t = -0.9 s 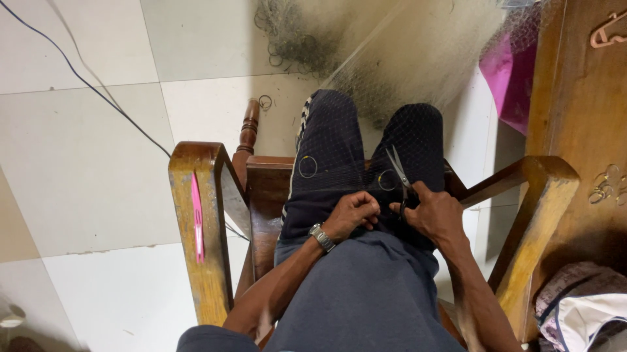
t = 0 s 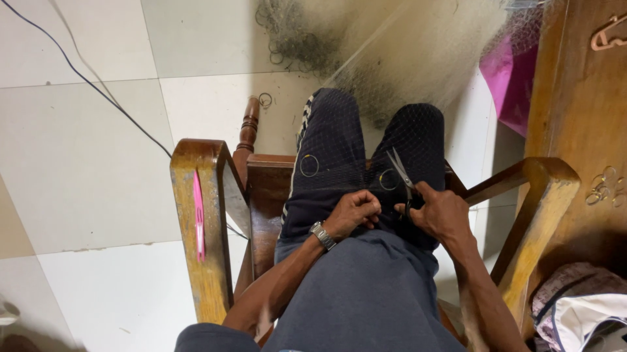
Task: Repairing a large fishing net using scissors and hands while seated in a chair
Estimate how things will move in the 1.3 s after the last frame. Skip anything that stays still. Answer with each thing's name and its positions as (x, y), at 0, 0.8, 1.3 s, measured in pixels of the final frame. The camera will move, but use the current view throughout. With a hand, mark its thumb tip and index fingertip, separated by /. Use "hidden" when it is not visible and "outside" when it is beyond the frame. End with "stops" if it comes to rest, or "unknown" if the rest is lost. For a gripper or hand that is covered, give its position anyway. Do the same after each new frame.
metal scissors with dark handles: (408, 183) (408, 184) (429, 194)
right hand: (398, 209)/(417, 191) (402, 206)/(416, 190) (409, 224)/(420, 199)

